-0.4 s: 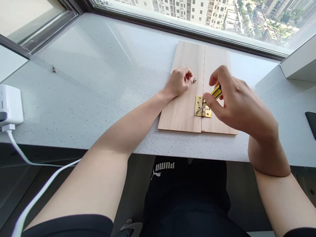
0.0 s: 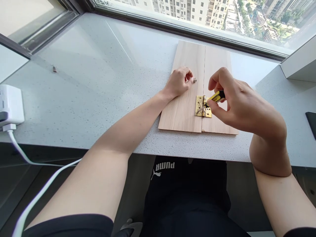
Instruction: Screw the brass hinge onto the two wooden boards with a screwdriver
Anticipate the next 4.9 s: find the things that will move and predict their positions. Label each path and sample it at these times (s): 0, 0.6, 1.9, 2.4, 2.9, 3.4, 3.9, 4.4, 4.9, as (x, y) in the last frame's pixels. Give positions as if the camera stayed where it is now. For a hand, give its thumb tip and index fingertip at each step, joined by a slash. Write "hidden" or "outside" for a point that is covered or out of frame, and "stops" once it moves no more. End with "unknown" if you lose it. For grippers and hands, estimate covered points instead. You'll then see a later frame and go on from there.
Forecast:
yellow and black screwdriver: (211, 101) (211, 99) (212, 101) (214, 99) (214, 97) (216, 100) (216, 96) (215, 95) (212, 95)
left hand: (195, 79)/(192, 81) (195, 79)/(192, 81) (192, 79)/(191, 81) (193, 101)/(195, 98) (194, 118)/(196, 115) (195, 114)/(196, 117) (199, 115)/(196, 114) (200, 115)/(197, 113) (201, 112)/(199, 112)
right hand: (206, 101)/(207, 95) (207, 95)/(207, 92) (210, 96)/(211, 91) (210, 90)/(214, 88) (212, 84)/(216, 88) (213, 95)/(214, 91) (218, 95)/(216, 91) (210, 94)/(212, 91) (210, 89)/(210, 92)

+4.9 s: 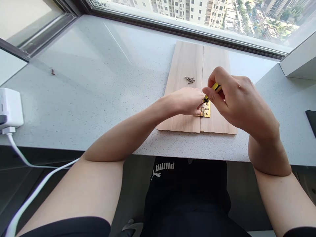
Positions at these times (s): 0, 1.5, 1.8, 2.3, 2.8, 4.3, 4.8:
yellow and black screwdriver: (209, 95) (218, 86) stops
brass hinge: (203, 108) (203, 108) (203, 108) (202, 106) (202, 106) (197, 103) (195, 107)
left hand: (200, 112)/(198, 112) (193, 83)/(191, 83) (198, 95)/(197, 88) (197, 117)/(201, 94) (197, 118)/(205, 98) (193, 96)/(187, 94) (193, 100)/(186, 99)
right hand: (207, 89)/(208, 92) (218, 93)/(222, 93) (209, 113)/(211, 99) (205, 116)/(205, 100) (204, 119)/(209, 100) (201, 106)/(209, 101) (199, 110)/(204, 107)

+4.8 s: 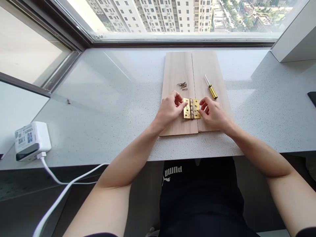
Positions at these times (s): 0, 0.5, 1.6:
left hand: (189, 103)/(182, 103) (173, 93)/(169, 91) (197, 109)/(197, 99)
right hand: (195, 111)/(200, 108) (220, 89)/(222, 84) (209, 99)/(208, 92)

